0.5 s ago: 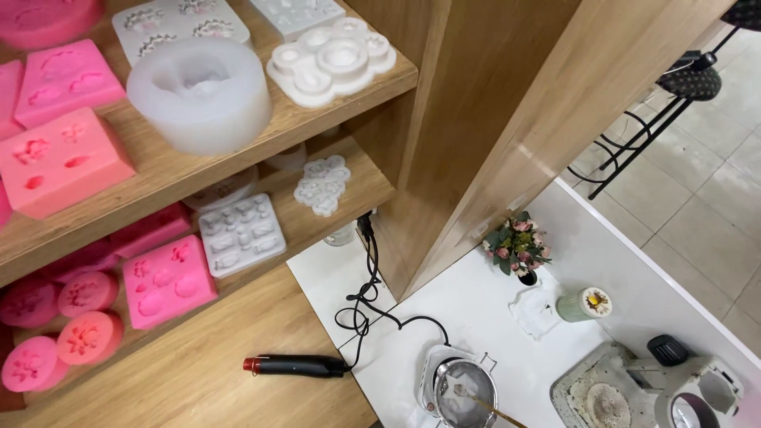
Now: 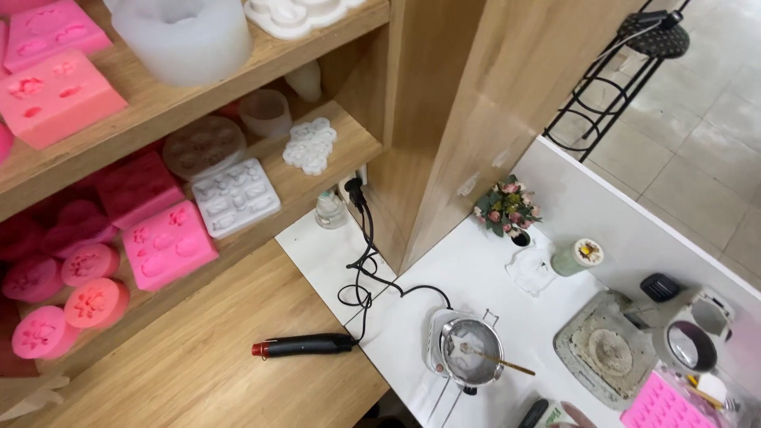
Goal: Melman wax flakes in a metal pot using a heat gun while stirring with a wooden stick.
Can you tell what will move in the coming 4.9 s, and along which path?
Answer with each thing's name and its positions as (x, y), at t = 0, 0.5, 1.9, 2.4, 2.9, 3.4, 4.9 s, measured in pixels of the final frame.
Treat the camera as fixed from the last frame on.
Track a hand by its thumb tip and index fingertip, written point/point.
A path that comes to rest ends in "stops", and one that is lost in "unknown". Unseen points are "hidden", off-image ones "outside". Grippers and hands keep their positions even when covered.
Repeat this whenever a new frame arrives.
metal pot with wire handle: (471, 351) (471, 351) (478, 353) (477, 355) (481, 357) (484, 361) (477, 353)

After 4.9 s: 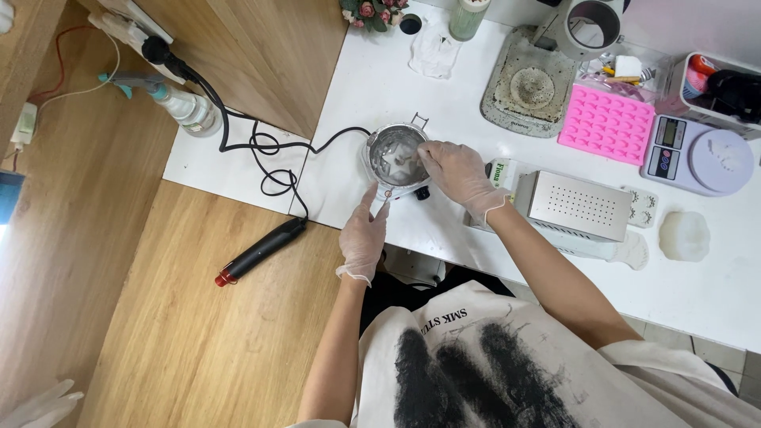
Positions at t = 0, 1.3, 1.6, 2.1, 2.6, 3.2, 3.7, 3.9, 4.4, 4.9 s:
metal pot with wire handle: (398, 156) (399, 154) (409, 159) (393, 156) (386, 158) (391, 158) (412, 152) (414, 153) (412, 154) (415, 162)
wooden stirring stick: (415, 155) (412, 150) (409, 152) (403, 157) (397, 160) (402, 162) (412, 159) (416, 161) (421, 163) (433, 158)
left hand: (388, 206)/(374, 185) (390, 207)/(375, 185) (397, 216)/(382, 190) (378, 213)/(361, 189) (367, 212)/(353, 187) (373, 215)/(357, 189) (390, 211)/(372, 185) (398, 211)/(382, 187) (400, 212)/(386, 189) (393, 236)/(360, 202)
right hand: (423, 153)/(426, 155) (418, 149)/(426, 149) (420, 164)/(425, 153) (423, 163)/(422, 163) (440, 161)/(438, 160) (451, 155)/(433, 160) (452, 156)/(435, 160) (453, 161)/(437, 163) (434, 173)/(432, 167) (453, 161)/(442, 157)

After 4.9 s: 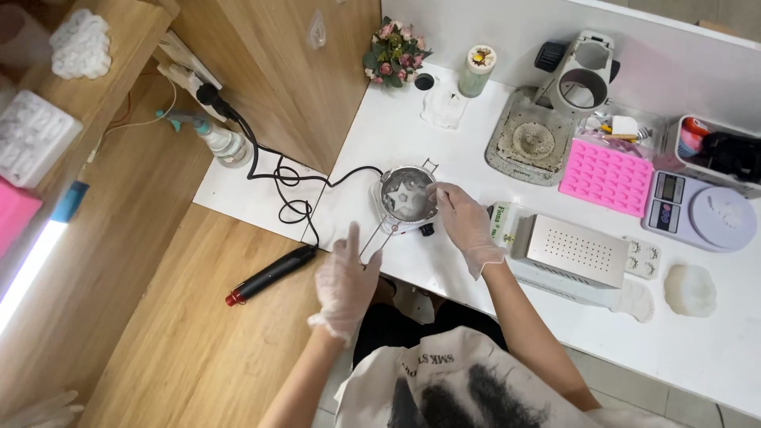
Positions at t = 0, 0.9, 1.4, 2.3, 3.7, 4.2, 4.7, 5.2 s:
left hand: (383, 261)/(355, 228) (392, 241)/(361, 213) (394, 246)/(371, 216) (385, 243)/(373, 219) unknown
right hand: (439, 195)/(431, 191) (434, 208)/(431, 200) (433, 206)/(432, 196) (435, 192)/(430, 188) (706, 185)/(757, 204) (712, 186)/(744, 195) (718, 196)/(731, 196) (484, 212)/(475, 202)

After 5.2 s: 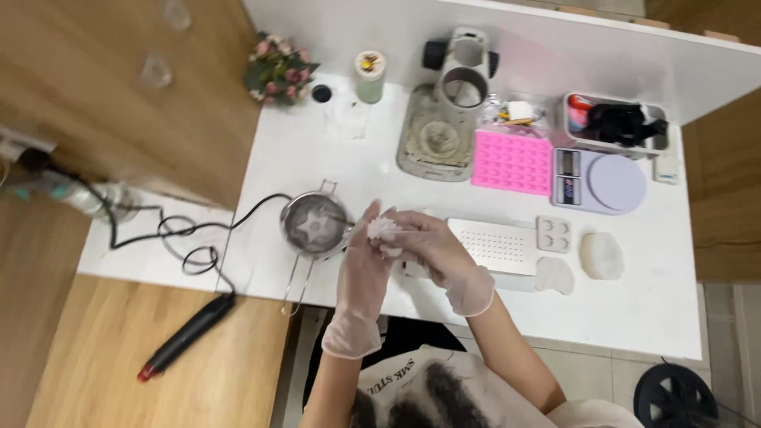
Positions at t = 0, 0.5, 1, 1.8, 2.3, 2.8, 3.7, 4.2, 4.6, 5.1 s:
white leaf-shaped wax piece: hidden (351, 243) (347, 243) (367, 248) (310, 225) hidden hidden hidden hidden hidden
white leaf-shaped wax piece: hidden (330, 264) (307, 275) (279, 285) (260, 300) (284, 290) (312, 229) hidden hidden hidden
white leaf-shaped wax piece: hidden (318, 241) (296, 245) (266, 264) (248, 278) (276, 269) (295, 263) (312, 262) (330, 222) hidden
left hand: (360, 228)/(376, 209) (298, 245)/(310, 219) (259, 262)/(290, 225) (231, 277)/(255, 242) (213, 292)/(233, 257) (236, 283)/(262, 248) (275, 260)/(285, 245) (297, 263)/(303, 245) (288, 264)/(295, 250) (264, 288)/(271, 277)
right hand: (392, 234)/(385, 221) (365, 233)/(343, 226) (370, 233)/(337, 229) (374, 239)/(359, 232) (316, 227)/(311, 215) (318, 285)/(310, 257) (323, 239)/(329, 227) (323, 267)/(322, 258) (340, 220)/(339, 223) (347, 225)/(353, 212)

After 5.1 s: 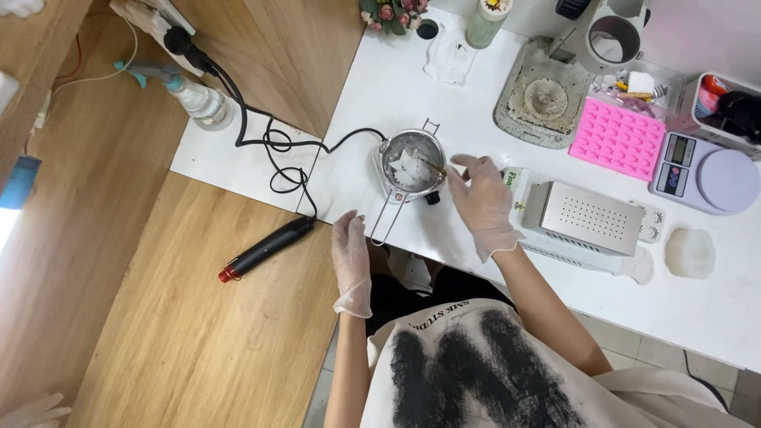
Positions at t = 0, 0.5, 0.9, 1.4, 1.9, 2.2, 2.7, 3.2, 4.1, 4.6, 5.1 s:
wooden stirring stick: (433, 166) (429, 156) (430, 156) (429, 155) (435, 162) (440, 166) (438, 169) (435, 167) (426, 170) (418, 169) (425, 165)
left hand: (354, 220)/(357, 213) (397, 219)/(386, 204) (399, 219)/(388, 191) (400, 216)/(388, 191) (388, 220)/(355, 194) (306, 245)/(274, 226) (274, 259)/(260, 238) (304, 248)/(278, 227) (404, 217)/(405, 223) stops
right hand: (450, 172)/(456, 161) (439, 160)/(437, 152) (438, 157)/(431, 153) (450, 164)/(437, 157) (455, 160)/(455, 154) (464, 173)/(463, 168) (443, 183)/(445, 170) (445, 175)/(448, 165) (438, 174)/(430, 172) (419, 171)/(422, 166) (433, 153)/(431, 165)

